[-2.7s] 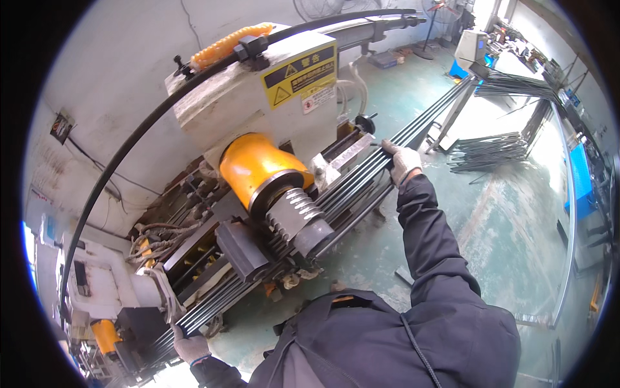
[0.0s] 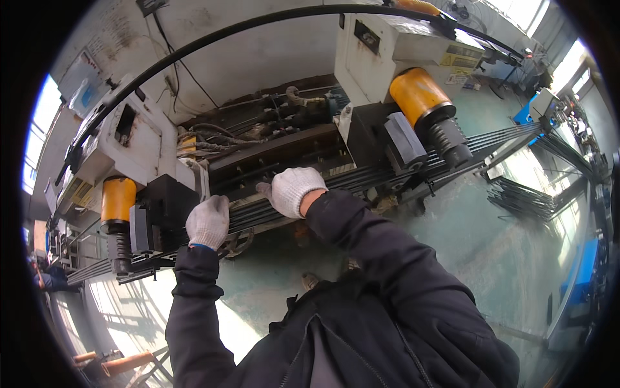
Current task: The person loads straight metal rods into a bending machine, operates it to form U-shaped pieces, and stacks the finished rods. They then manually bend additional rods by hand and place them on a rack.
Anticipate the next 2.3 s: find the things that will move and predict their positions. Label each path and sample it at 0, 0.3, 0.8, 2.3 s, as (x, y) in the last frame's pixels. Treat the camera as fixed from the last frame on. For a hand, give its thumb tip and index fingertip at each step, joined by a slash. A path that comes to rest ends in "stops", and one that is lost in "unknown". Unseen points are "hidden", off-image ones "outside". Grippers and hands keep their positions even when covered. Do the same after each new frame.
right hand: (262, 186)/(282, 192) (277, 181)/(301, 189) (277, 181)/(296, 187) (275, 173)/(301, 183)

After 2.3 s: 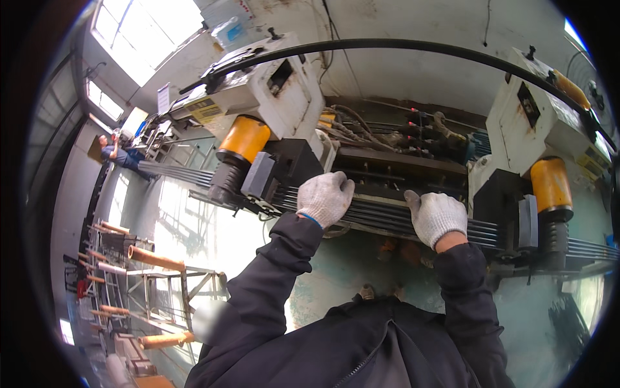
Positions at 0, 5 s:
bundle of long metal rods: (378, 213) (362, 359)
right hand: (412, 194)/(426, 213) outside/(451, 384)

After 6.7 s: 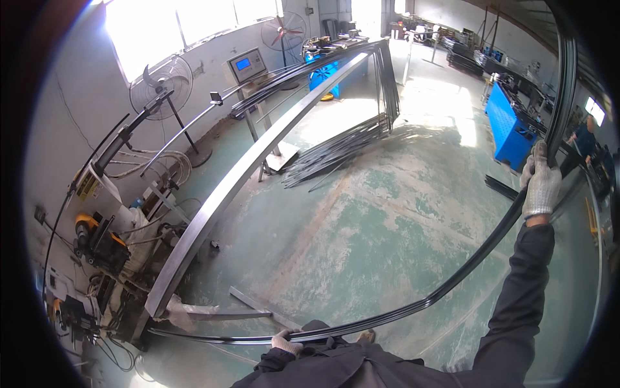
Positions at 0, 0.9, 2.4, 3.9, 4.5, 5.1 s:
bundle of long metal rods: (387, 316) (429, 122) (371, 39) (381, 32) (378, 39) (378, 42)
left hand: (303, 339)/(298, 330) (369, 237)/(364, 239) (359, 80)/(356, 82) (359, 83)/(356, 83) (358, 84)/(355, 83) (374, 70)/(370, 70)
right hand: (540, 139)/(532, 158) (417, 51)/(417, 57) (381, 67)/(381, 61) (372, 64)/(369, 66) (377, 65)/(374, 64) (393, 70)/(393, 70)

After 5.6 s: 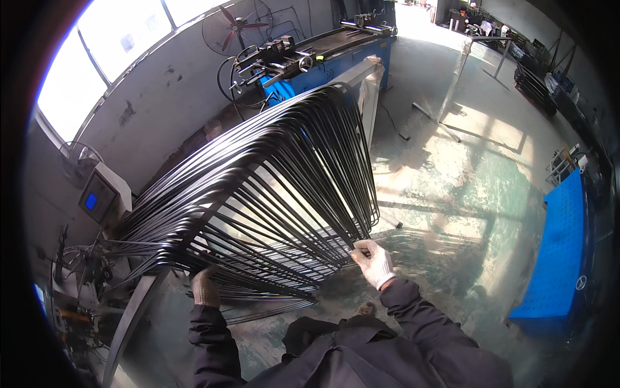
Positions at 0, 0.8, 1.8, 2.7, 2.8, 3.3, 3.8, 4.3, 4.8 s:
bundle of long metal rods: (179, 254) (190, 207) stops
bunch of U-shaped metal rods: hidden (343, 99) (367, 70) stops
bunch of U-shaped metal rods: hidden hidden (330, 111) (352, 90) (357, 87) (362, 70) stops
left hand: (211, 276)/(215, 268) (221, 294)/(214, 294) (271, 121)/(268, 116) stops
right hand: (353, 252)/(357, 245) (351, 113)/(347, 112) (341, 137)/(335, 135) (358, 117)/(359, 115) (360, 113)/(358, 111) (366, 107)/(364, 96) (339, 123)/(332, 120) (334, 144)/(328, 140) (340, 129)/(337, 125)

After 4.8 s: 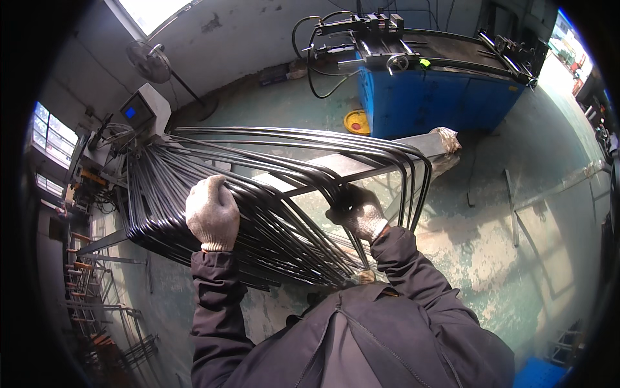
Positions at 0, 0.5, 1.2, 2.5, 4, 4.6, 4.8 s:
bunch of U-shaped metal rods: (329, 179) (376, 172) (376, 172) (376, 172) hidden hidden hidden
bunch of U-shaped metal rods: hidden (277, 193) (297, 188) (365, 179) (365, 179) hidden hidden
bunch of U-shaped metal rods: hidden hidden hidden (279, 189) (358, 177) stops
bunch of U-shaped metal rods: hidden hidden hidden hidden (255, 199) (280, 193) (276, 192)
left hand: (221, 186)/(221, 178) (225, 184)/(225, 178) (228, 184)/(227, 176) (235, 186)/(233, 179) (226, 186)/(225, 179) stops
right hand: (330, 212)/(335, 201) (323, 231)/(331, 211) (309, 223)/(304, 216) (287, 221)/(285, 215) (317, 237)/(316, 229) (296, 222)/(292, 220) (286, 228)/(287, 217)

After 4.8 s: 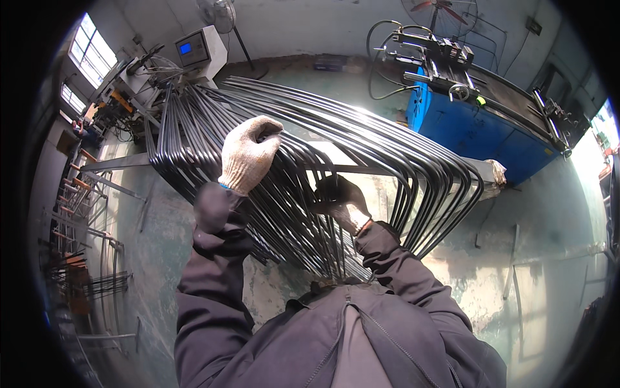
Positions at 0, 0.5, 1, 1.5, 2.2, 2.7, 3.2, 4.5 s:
bunch of U-shaped metal rods: (323, 162) (343, 164) (372, 169) (372, 169) hidden hidden hidden hidden
bunch of U-shaped metal rods: hidden hidden (295, 160) (311, 164) (377, 170) stops
bunch of U-shaped metal rods: hidden hidden hidden hidden (311, 168) (330, 170) (336, 169) (336, 169)
left hand: (277, 136)/(280, 128) (273, 137)/(279, 128) (264, 135)/(268, 128) (257, 132)/(262, 124) (270, 167)/(272, 148) (270, 165)/(275, 151) (273, 166)/(275, 153) (213, 136)/(213, 128)
right hand: (315, 203)/(319, 193) (336, 194)/(345, 190) (339, 216)/(348, 202) (303, 203)/(308, 197) (300, 199)/(303, 195) (317, 200)/(321, 200) (316, 220)/(330, 204) (261, 203)/(267, 185)

